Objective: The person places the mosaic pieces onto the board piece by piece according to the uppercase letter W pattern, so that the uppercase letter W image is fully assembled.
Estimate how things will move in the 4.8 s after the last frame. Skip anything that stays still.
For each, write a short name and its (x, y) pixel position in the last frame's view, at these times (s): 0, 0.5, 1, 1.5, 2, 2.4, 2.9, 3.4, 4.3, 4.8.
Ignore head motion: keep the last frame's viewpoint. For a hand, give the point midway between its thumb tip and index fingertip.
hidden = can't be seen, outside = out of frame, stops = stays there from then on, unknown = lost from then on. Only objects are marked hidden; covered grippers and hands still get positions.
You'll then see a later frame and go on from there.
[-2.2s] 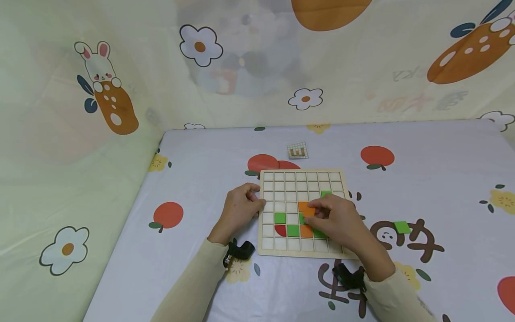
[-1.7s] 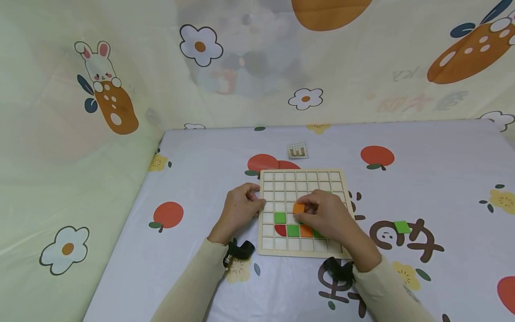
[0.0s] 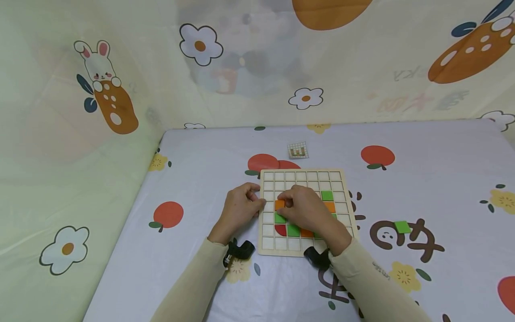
green square tile: (402, 227) (402, 227) (402, 227) (402, 227) (402, 226) (402, 224) (399, 226) (383, 228) (370, 231) (365, 228)
right hand: (285, 205) (286, 204) (287, 204) (323, 202) (382, 208) (405, 218) (402, 226) (389, 224) (375, 227) (372, 227)

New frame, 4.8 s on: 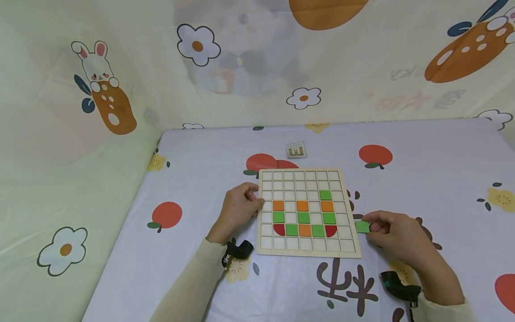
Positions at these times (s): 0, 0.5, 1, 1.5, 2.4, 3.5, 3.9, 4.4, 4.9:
green square tile: (363, 227) (363, 224) (355, 219) (340, 209) (306, 196) (282, 194) (280, 195) stops
right hand: (370, 226) (369, 224) (361, 220) (347, 211) (314, 198) (292, 194) stops

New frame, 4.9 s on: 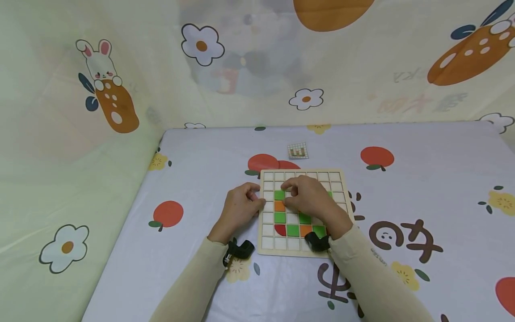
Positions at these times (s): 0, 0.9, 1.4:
right hand: (290, 194) (301, 186) (310, 184)

